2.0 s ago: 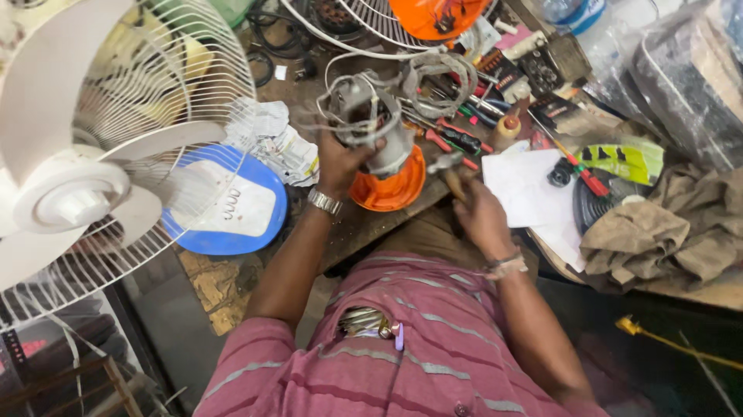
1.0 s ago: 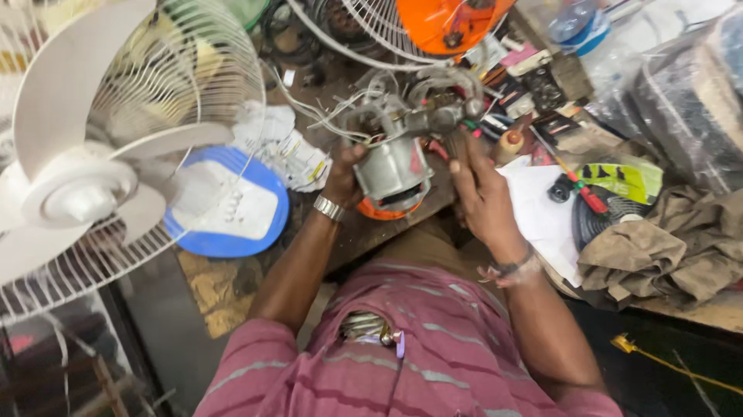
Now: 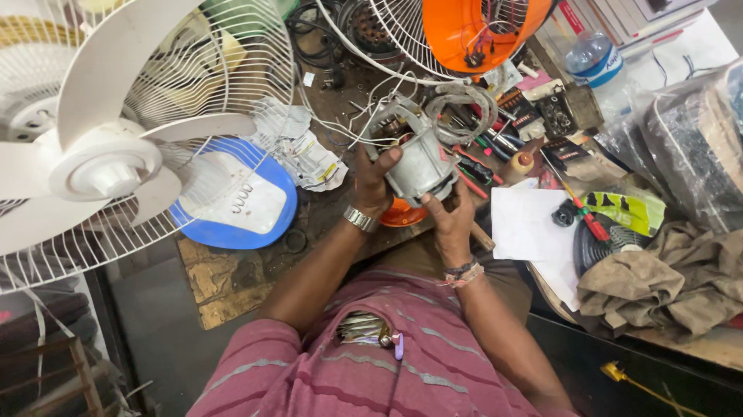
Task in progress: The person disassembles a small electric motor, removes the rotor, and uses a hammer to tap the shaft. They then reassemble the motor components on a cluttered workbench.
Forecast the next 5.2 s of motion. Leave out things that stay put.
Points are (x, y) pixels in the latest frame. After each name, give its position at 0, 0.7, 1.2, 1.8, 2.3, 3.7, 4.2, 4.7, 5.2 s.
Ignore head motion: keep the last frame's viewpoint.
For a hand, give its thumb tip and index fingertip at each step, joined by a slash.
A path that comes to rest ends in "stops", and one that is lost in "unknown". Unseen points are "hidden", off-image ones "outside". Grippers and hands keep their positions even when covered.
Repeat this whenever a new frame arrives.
grey electric motor with wires: (409, 153) (383, 138) (395, 162) (399, 166) (390, 169) (395, 175) stops
large black-handled screwdriver: hidden hidden hidden hidden (514, 103) (410, 95) (409, 108) (407, 116) (412, 111)
left hand: (396, 153)/(389, 113) (361, 127)/(364, 111) (407, 187)/(366, 124) (416, 193)/(367, 121) (347, 151)/(328, 109) (404, 148)/(409, 138) (403, 152)/(407, 138) stops
right hand: (424, 194)/(441, 166) (463, 186)/(478, 165) (479, 176)/(472, 156) (475, 170)/(472, 152) (505, 104)/(532, 85) (390, 67)/(415, 26) (390, 28)/(395, 62) (402, 38)/(398, 77) (376, 66)/(382, 85)

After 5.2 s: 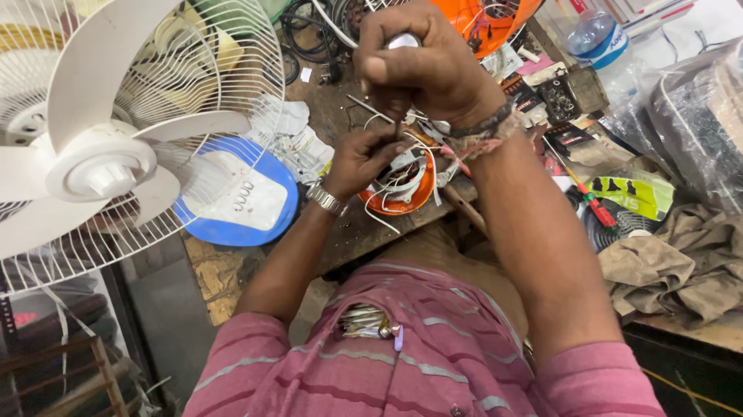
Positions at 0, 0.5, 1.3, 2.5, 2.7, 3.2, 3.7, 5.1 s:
grey electric motor with wires: (398, 169) (389, 163) (373, 136) (404, 144) (407, 142) (412, 148) (413, 148) (403, 146)
orange plastic motor cover: (398, 190) (398, 190) (404, 194) (389, 205) stops
left hand: (401, 146)/(402, 133) (380, 201)/(349, 133) (374, 141)/(340, 109) (395, 150)/(370, 107) (397, 152)/(374, 109) (404, 160)/(375, 108) (403, 158)/(381, 107) (396, 150)/(381, 109)
right hand: (361, 54)/(370, 73) (390, 66)/(409, 38) (463, 176)/(469, 160) (426, 187)/(430, 155) (428, 184)/(432, 158) (432, 188)/(427, 166) (429, 192)/(427, 164) (425, 187)/(432, 161)

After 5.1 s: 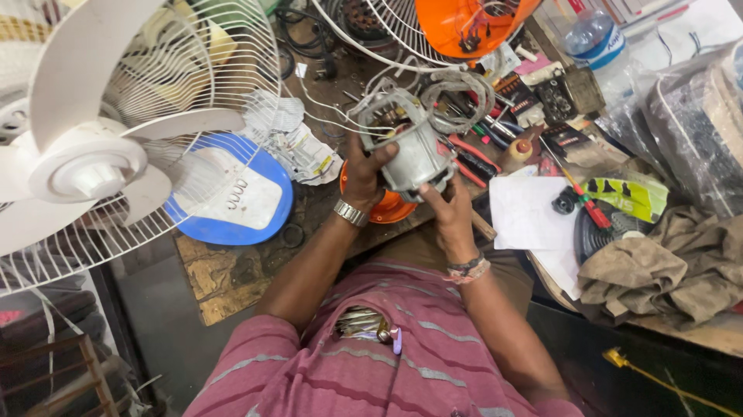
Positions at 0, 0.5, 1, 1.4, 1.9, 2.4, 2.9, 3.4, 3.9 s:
grey electric motor with wires: (402, 144) (410, 148) (410, 152) (410, 148) (415, 151) (417, 149) (407, 139) (407, 138) (389, 132)
left hand: (394, 148)/(380, 106) (400, 154)/(385, 106) (407, 160)/(384, 100) (401, 155)/(378, 102) (407, 161)/(380, 103) (408, 158)/(385, 106) (397, 148)/(384, 107) (394, 145)/(381, 110) (364, 114)/(381, 103)
right hand: (423, 185)/(430, 159) (421, 198)/(438, 166) (427, 198)/(433, 165) (425, 195)/(424, 173) (455, 183)/(438, 168) (427, 199)/(447, 164) (426, 188)/(455, 159) (425, 182)/(442, 158) (405, 234)/(415, 190)

